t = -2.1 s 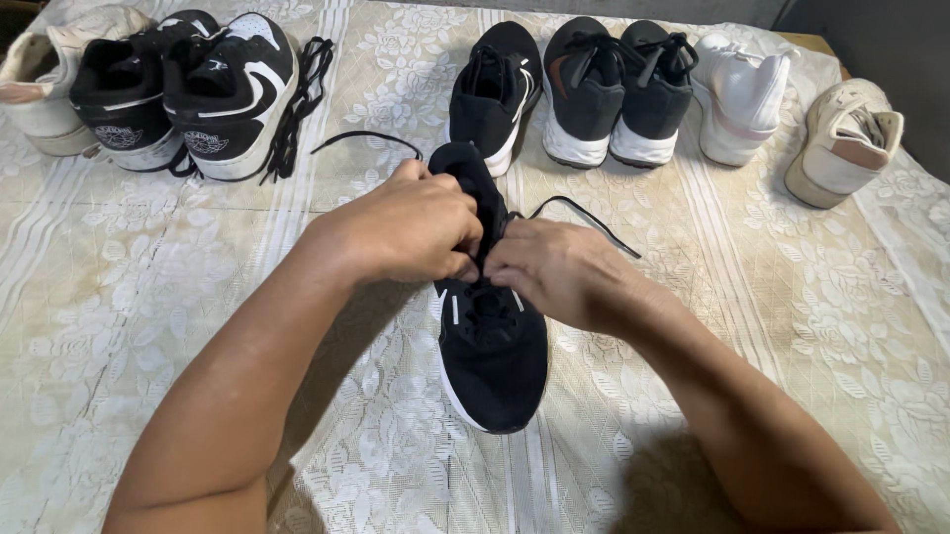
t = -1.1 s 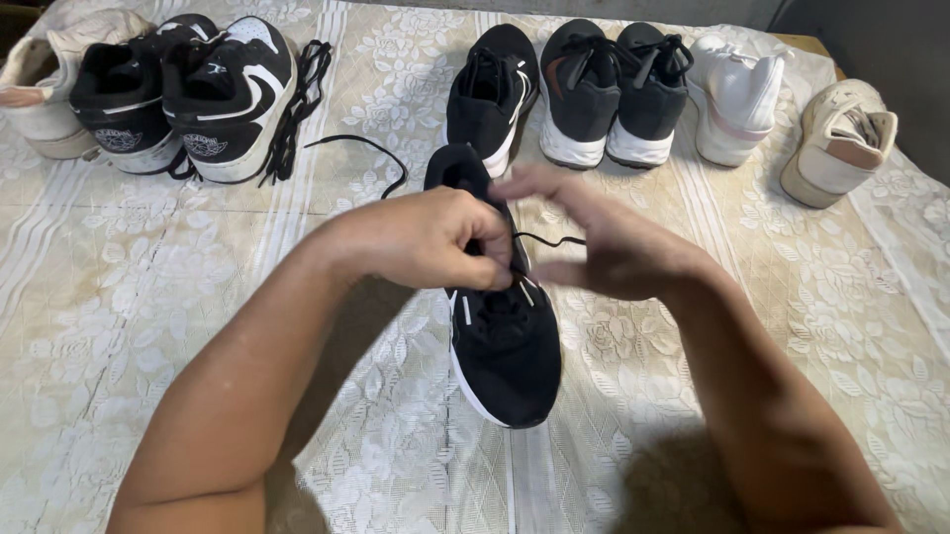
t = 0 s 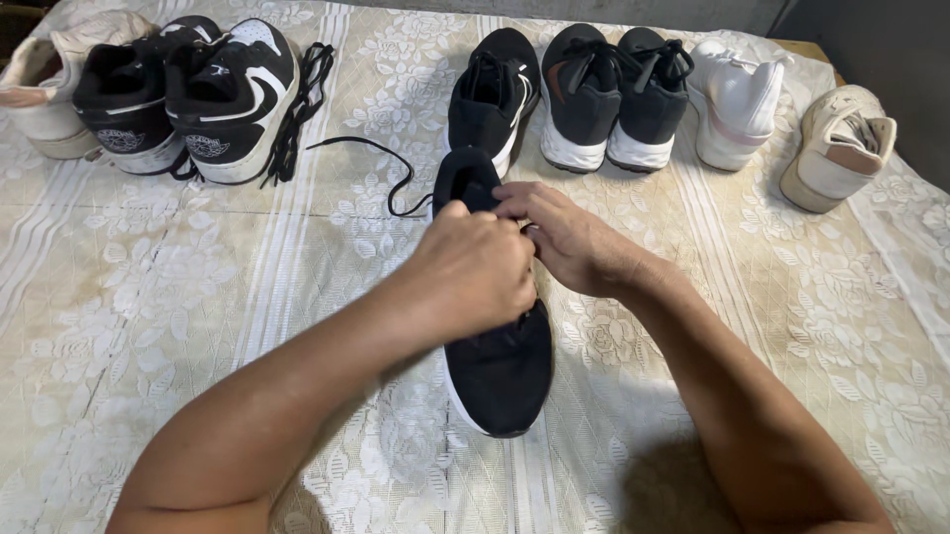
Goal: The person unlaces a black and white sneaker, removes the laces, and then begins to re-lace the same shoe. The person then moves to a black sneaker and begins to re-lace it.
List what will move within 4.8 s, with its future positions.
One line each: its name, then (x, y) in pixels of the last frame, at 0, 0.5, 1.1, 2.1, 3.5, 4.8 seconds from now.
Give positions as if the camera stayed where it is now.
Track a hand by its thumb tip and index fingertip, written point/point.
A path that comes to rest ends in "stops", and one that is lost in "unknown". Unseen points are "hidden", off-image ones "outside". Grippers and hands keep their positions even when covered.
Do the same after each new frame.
black running sneaker with white swoosh: (490, 294) (523, 263) (516, 279) (513, 286) (512, 278) (508, 273)
black shoelace: (404, 181) (510, 201) (460, 221) (513, 253) (439, 194) (436, 258)
left hand: (527, 275)/(505, 280) (451, 192)/(449, 204) (408, 195)/(413, 206) (497, 272)/(512, 264) (486, 295)/(485, 284) (384, 256)/(391, 263)
right hand: (532, 238)/(502, 211) (607, 215)/(603, 196) (579, 266)/(572, 239) (569, 274)/(556, 255) (548, 280)/(523, 215) (549, 278)/(530, 227)

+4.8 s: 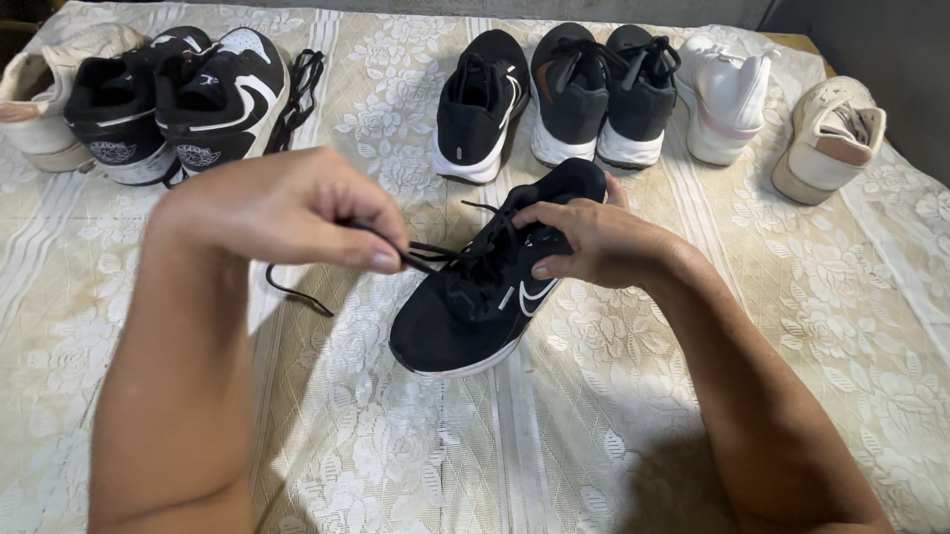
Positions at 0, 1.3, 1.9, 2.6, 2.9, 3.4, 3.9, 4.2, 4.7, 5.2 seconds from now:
black shoelace: (423, 260) (347, 246) (466, 253) (477, 236) (480, 222) (488, 217) (484, 231) (491, 258) stops
left hand: (370, 259)/(379, 266) (491, 303)/(470, 278) (410, 264)/(408, 274) (465, 237)/(460, 231) (459, 205)/(455, 202) (472, 194)/(469, 189) (470, 243)/(501, 197) (482, 275)/(507, 214) (491, 273)/(506, 214) (483, 268)/(506, 218)
right hand: (540, 277)/(521, 226) (543, 276)/(529, 244) (539, 281)/(542, 258) (510, 273)/(521, 268) (512, 254)/(519, 251) (510, 248)/(515, 217) (507, 272)/(509, 265) (524, 297)/(526, 288) (500, 270)/(522, 265) (506, 271)/(511, 265)

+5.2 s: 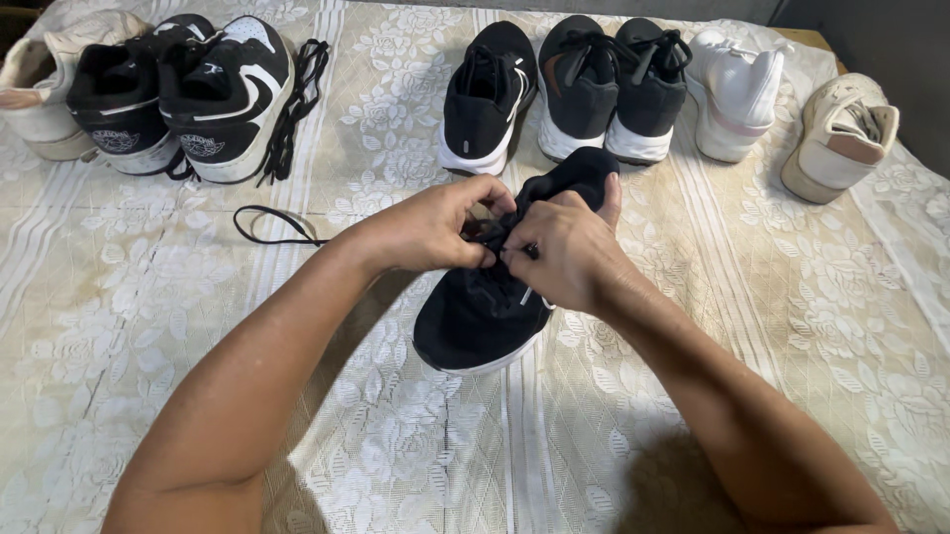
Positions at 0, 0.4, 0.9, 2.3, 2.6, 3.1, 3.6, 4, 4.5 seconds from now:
black running sneaker with white swoosh: (500, 273) (503, 266) (502, 270) (505, 271) (506, 271) (517, 263) (511, 267) (518, 262) (518, 262)
black shoelace: (497, 249) (501, 247) (494, 251) (509, 264) (512, 262) (499, 240) (489, 243) (503, 245) (487, 230)
left hand: (489, 265)/(512, 215) (488, 257)/(512, 205) (488, 263)/(512, 213) (495, 256)/(512, 211) (491, 258)/(507, 216) (481, 225)/(483, 210) (465, 196)/(479, 130) (475, 262)/(495, 229) (329, 74)/(325, 8)
right hand: (511, 269)/(516, 262) (536, 265)/(531, 263) (493, 279)/(504, 276) (546, 277)/(563, 275) (536, 268)/(547, 271) (689, 258)/(669, 266) (535, 285)/(519, 263) (633, 214)/(615, 215) (619, 171)/(607, 131)

